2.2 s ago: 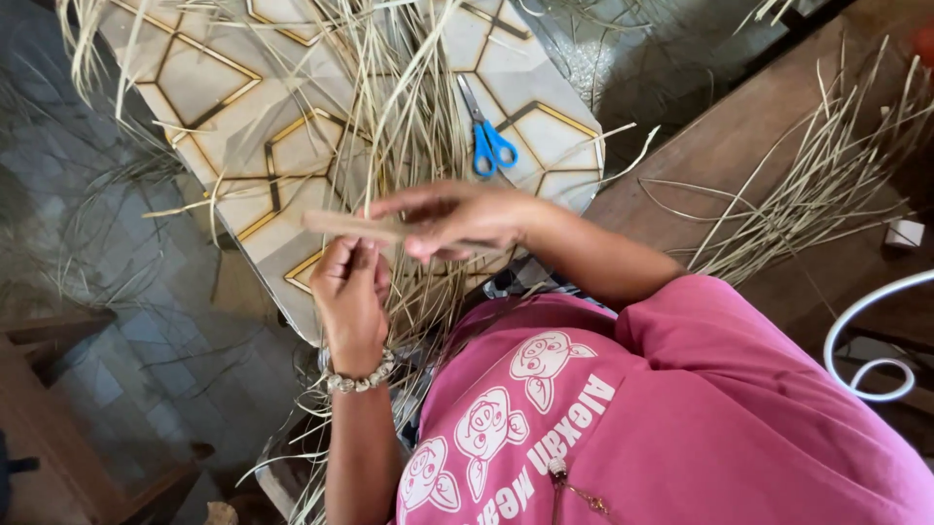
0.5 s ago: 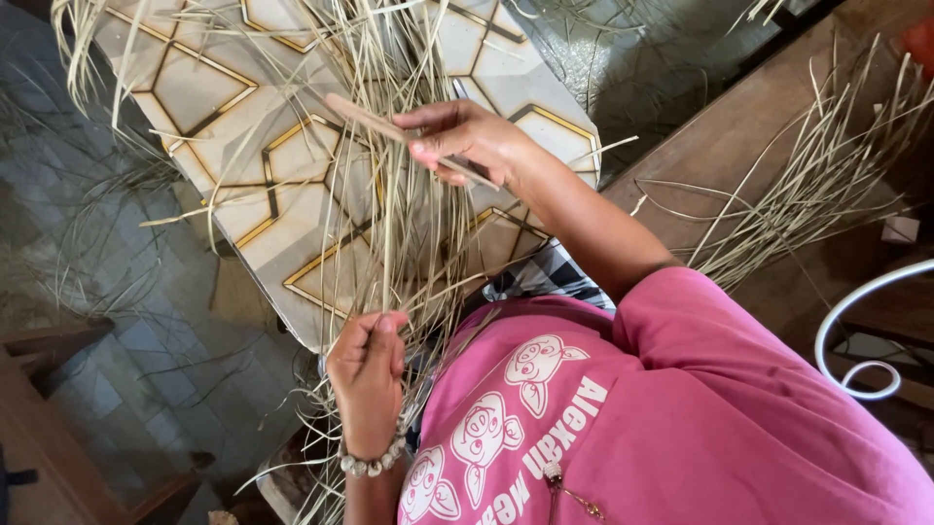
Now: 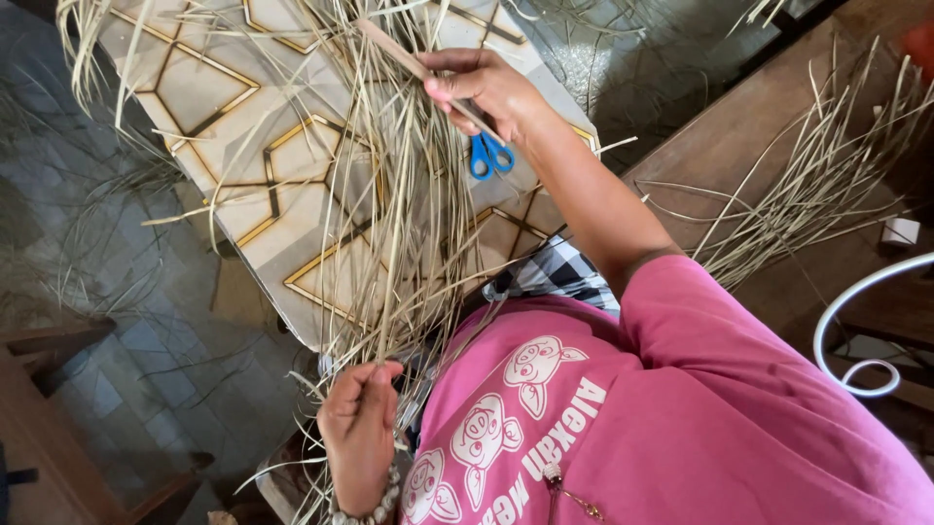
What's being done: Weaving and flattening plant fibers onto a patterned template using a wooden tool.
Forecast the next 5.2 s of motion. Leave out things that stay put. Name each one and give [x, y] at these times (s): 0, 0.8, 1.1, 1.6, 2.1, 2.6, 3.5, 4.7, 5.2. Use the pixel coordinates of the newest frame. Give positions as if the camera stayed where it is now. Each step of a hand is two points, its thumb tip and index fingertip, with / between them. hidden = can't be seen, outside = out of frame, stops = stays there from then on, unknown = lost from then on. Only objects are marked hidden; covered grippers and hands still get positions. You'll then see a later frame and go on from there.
flat wooden stick tool: [430, 79] [410, 289] [396, 273] [427, 220] [400, 283] [387, 195] [401, 300] [396, 254] [408, 209]
long dried fiber strip: [394, 248] [336, 278] [322, 233] [366, 240] [387, 228] [369, 250] [366, 249] [370, 264] [383, 252]
left hand: [380, 374]/[398, 374] [368, 316]/[378, 323] [361, 295]/[358, 281] [372, 291]/[376, 279] [369, 288]/[380, 287] [371, 320]/[381, 317] [368, 309]/[371, 299] [365, 321]/[356, 292] [377, 302]/[388, 296]
right hand: [426, 91]/[410, 68] [436, 294]/[362, 294] [415, 293]/[359, 261] [449, 252]/[370, 204] [414, 296]/[366, 272] [404, 211]/[368, 180] [416, 310]/[364, 295] [415, 261]/[373, 239] [416, 218]/[381, 191]

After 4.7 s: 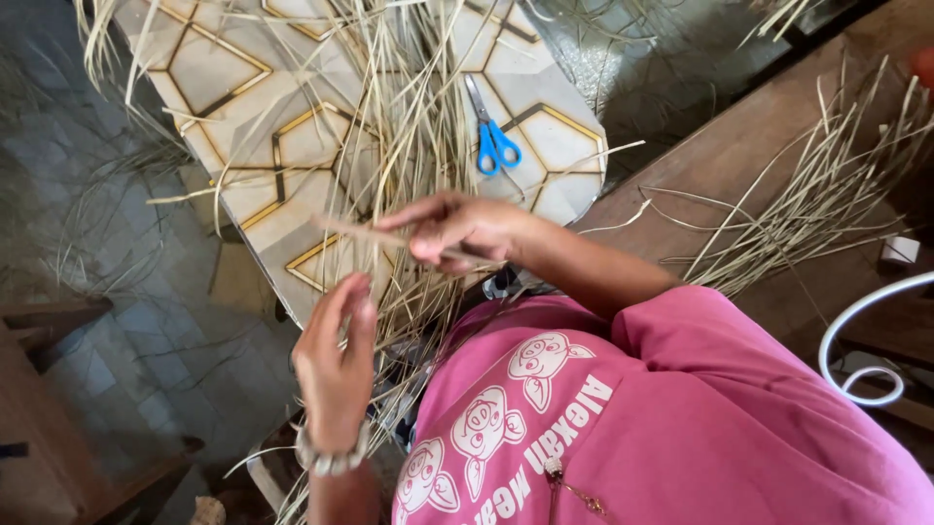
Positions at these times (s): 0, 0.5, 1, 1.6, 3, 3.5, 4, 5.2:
flat wooden stick tool: [401, 242] [415, 199] [435, 218] [419, 259] [411, 235] [415, 260] [421, 196] [416, 225]
long dried fiber strip: [375, 251] [388, 240] [372, 235] [374, 230] [372, 222] [378, 228] [389, 243] [385, 205]
left hand: [367, 307]/[360, 278] [379, 289]/[390, 284] [367, 292]/[380, 283] [372, 286]/[378, 277] [383, 273]/[392, 272] [387, 273]/[400, 276] [392, 293]/[405, 299] [390, 238]/[401, 230]
right hand: [420, 250]/[380, 226] [423, 208]/[389, 179] [435, 237]/[386, 214] [435, 262]/[386, 239] [433, 250]/[376, 219] [427, 268]/[380, 247] [431, 206]/[393, 176] [430, 231]/[389, 204]

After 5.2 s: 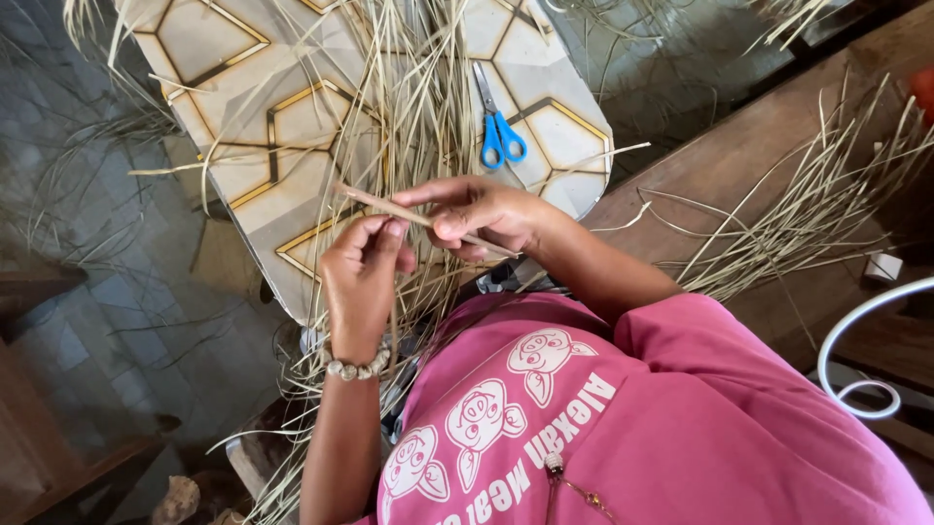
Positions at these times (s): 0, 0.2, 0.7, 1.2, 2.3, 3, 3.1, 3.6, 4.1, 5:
flat wooden stick tool: [423, 220] [433, 205] [432, 214] [418, 231] [423, 250] [407, 233] [414, 221] [465, 234] [526, 251] [471, 210]
long dried fiber strip: [393, 197] [390, 208] [393, 210] [388, 195] [377, 225] [384, 206] [397, 252] [416, 221] [461, 223] [443, 225]
left hand: [396, 231]/[407, 224] [391, 234]/[403, 233] [394, 239]/[407, 239] [387, 235]/[400, 237] [372, 269]/[380, 266] [374, 276]/[377, 266] [390, 271]/[383, 265] [400, 278]/[398, 281] [443, 239]/[449, 249] [443, 257]/[446, 263]
right hand: [438, 227]/[395, 196] [443, 218]/[402, 187] [449, 225]/[403, 194] [435, 239]/[391, 208] [443, 272]/[409, 234] [444, 223]/[428, 213] [443, 209]/[442, 204] [685, 24]/[684, 4] [482, 244]/[472, 218] [443, 233]/[448, 214]

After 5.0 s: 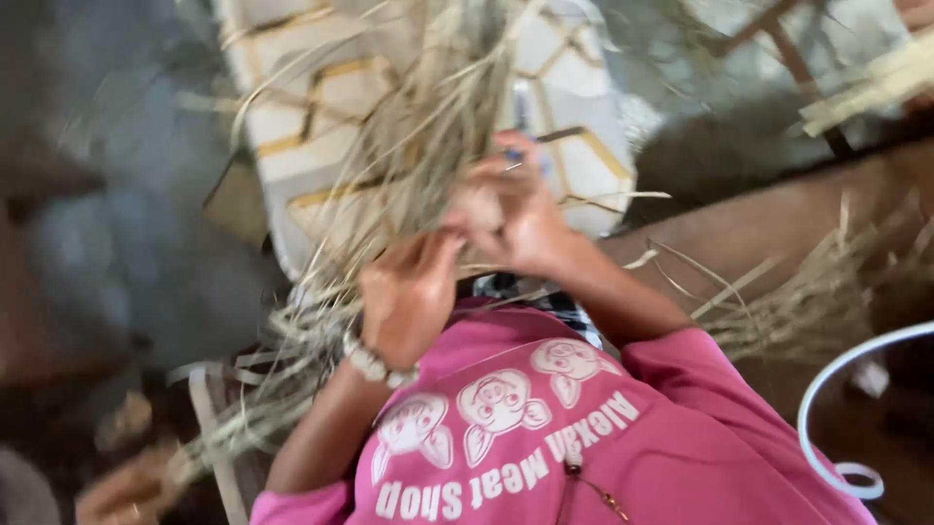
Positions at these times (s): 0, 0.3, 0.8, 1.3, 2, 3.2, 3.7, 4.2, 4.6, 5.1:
flat wooden stick tool: [489, 204] [635, 50] [383, 272] [418, 87] [543, 1] [555, 216] [574, 175] [450, 314] [478, 309] [532, 313]
long dried fiber strip: [460, 211] [485, 163] [385, 241] [389, 222] [85, 214] [386, 226] [313, 144] [379, 178] [273, 275] [251, 309]
left hand: [452, 240]/[453, 247] [349, 282]/[367, 264] [372, 273]/[366, 278] [365, 320]/[366, 316] [167, 379]/[130, 367] [237, 258]/[244, 271] [153, 288]/[136, 256] [357, 271]/[428, 244] [87, 226]/[109, 219] [16, 277]/[37, 262]
right hand: [458, 219]/[467, 203] [605, 53]/[600, 58] [367, 287]/[373, 247] [405, 95]/[422, 113] [518, 7]/[527, 10] [521, 213]/[507, 219] [549, 173]/[544, 179] [437, 297]/[426, 283] [466, 319]/[454, 305] [507, 339]/[510, 348]

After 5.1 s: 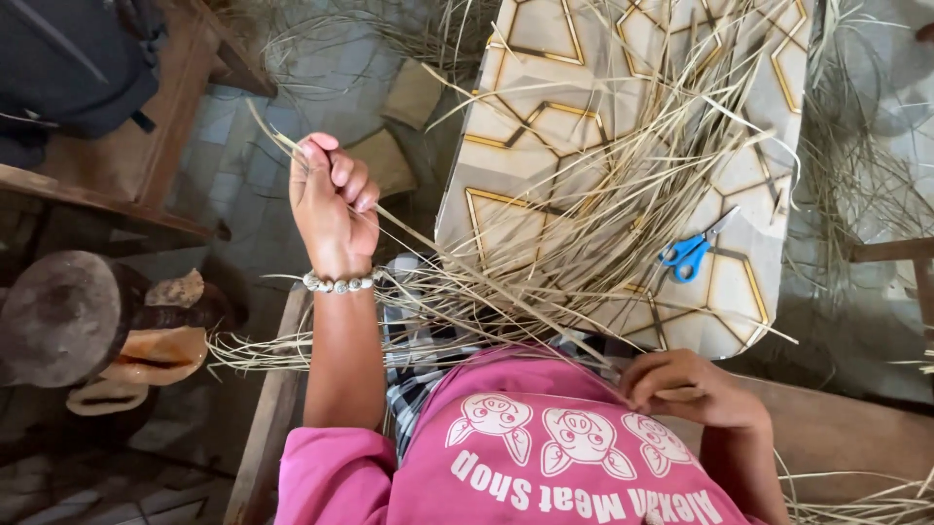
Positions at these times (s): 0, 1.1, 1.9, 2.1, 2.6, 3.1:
flat wooden stick tool: [674, 394] [681, 344] [688, 338] [737, 358] [608, 361] [609, 377]
long dried fiber strip: [452, 262] [478, 267] [465, 291] [495, 302] [521, 242] [480, 264]
left hand: [307, 146]/[329, 143] [265, 161]/[278, 166] [175, 178]/[207, 207] [97, 295]/[192, 285] [547, 305]/[541, 302] [440, 215]/[442, 208]
right hand: [637, 405]/[635, 414] [640, 361]/[638, 352] [647, 325]/[648, 319] [704, 314]/[701, 315] [581, 294]/[587, 292] [584, 360]/[587, 360]

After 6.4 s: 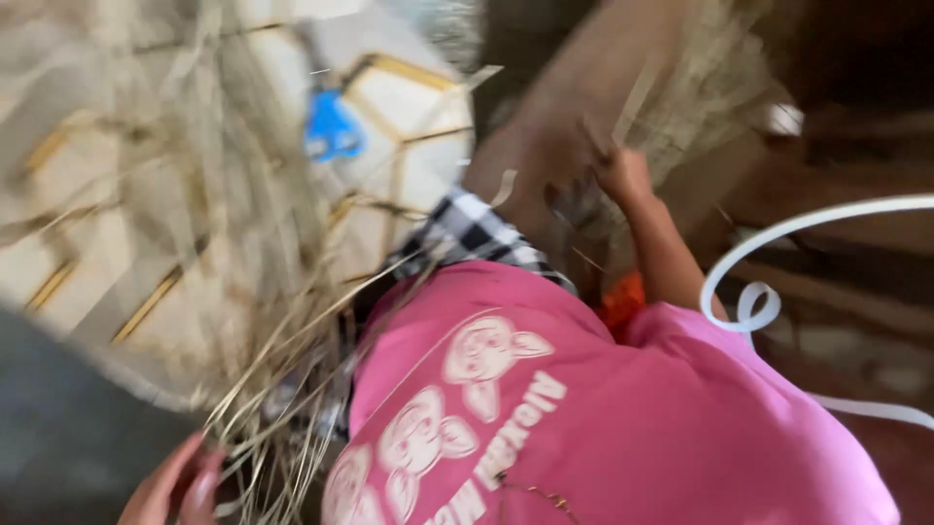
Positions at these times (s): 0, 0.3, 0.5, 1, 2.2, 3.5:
flat wooden stick tool: [595, 143] [618, 124] [563, 149] [591, 176] [591, 149] [685, 141]
long dried fiber strip: [635, 99] [641, 87] [630, 105] [652, 118] [535, 169] [585, 79]
left hand: [207, 476]/[201, 439] [230, 461]/[230, 429] [310, 437]/[314, 392] [528, 235]/[520, 228] [277, 312]/[269, 343] [526, 266]/[521, 264]
right hand: [595, 157]/[609, 164] [611, 146]/[604, 146] [565, 175]/[572, 173] [566, 190]/[568, 185] [590, 167]/[591, 157] [650, 154]/[653, 152]

